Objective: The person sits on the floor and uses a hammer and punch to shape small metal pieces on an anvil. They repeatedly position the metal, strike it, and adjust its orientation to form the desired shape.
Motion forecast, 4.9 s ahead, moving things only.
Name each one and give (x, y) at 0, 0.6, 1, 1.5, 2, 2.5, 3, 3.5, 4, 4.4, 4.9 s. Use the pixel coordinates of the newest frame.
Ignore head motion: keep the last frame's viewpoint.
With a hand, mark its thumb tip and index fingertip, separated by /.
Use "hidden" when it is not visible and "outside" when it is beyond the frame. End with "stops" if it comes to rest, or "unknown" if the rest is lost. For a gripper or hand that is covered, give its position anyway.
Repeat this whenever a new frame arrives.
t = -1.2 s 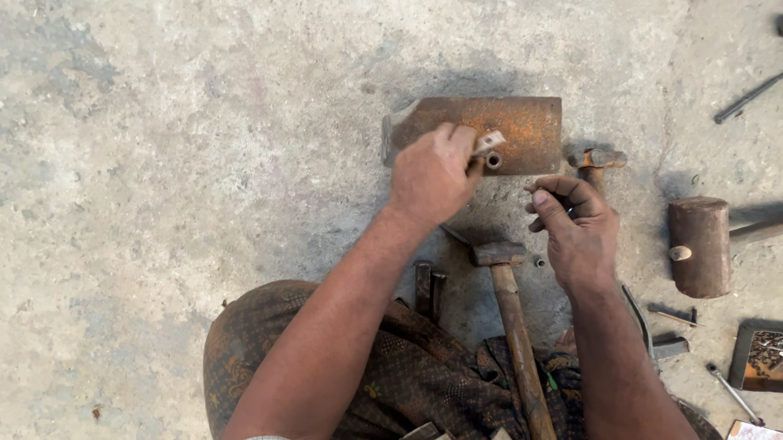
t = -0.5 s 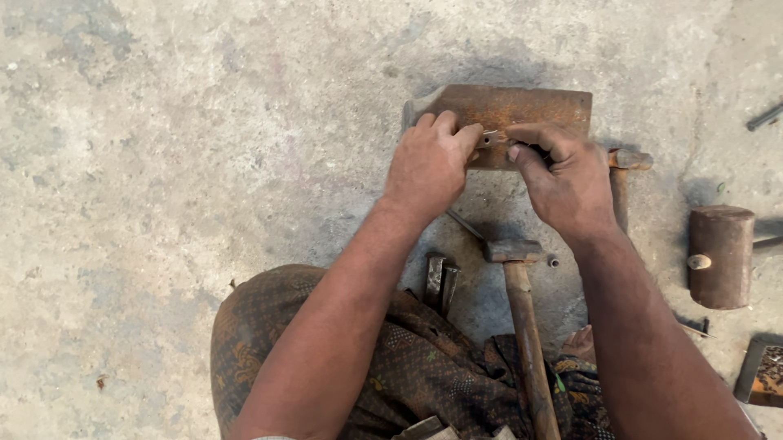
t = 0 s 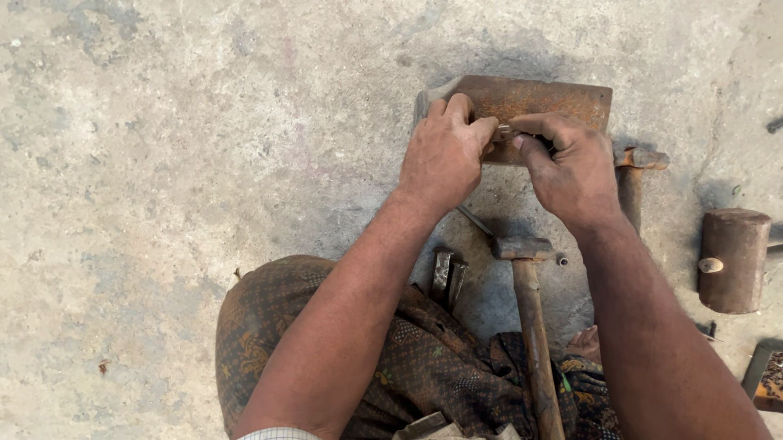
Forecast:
small flat metal strip: (500, 131) (505, 130) (508, 129) (513, 125) (510, 128) (503, 132) (505, 130) (473, 112) (481, 115) (480, 128) (481, 136)
ball-peen hammer with wooden handle: (629, 196) (629, 196) (629, 196) (673, 210) (666, 190) (586, 201) (677, 200) (568, 212) (577, 213) (581, 215) (670, 229)
left hand: (476, 137)/(488, 128) (509, 132)/(500, 128) (507, 135)/(502, 137) (511, 130)/(506, 130) (510, 132)/(502, 133) (510, 134)/(501, 129) (507, 133)/(498, 129) (480, 135)/(463, 113) (468, 124)/(463, 123) (469, 141)/(457, 136) (472, 147)/(445, 162)
right hand: (518, 141)/(514, 123) (519, 133)/(509, 121) (584, 187)/(623, 147) (651, 272)/(688, 231) (606, 254)/(641, 206) (591, 255)/(622, 205) (594, 260)/(635, 203) (560, 261)/(578, 204) (559, 270)/(590, 223) (557, 271)/(590, 225) (580, 272)/(627, 226)

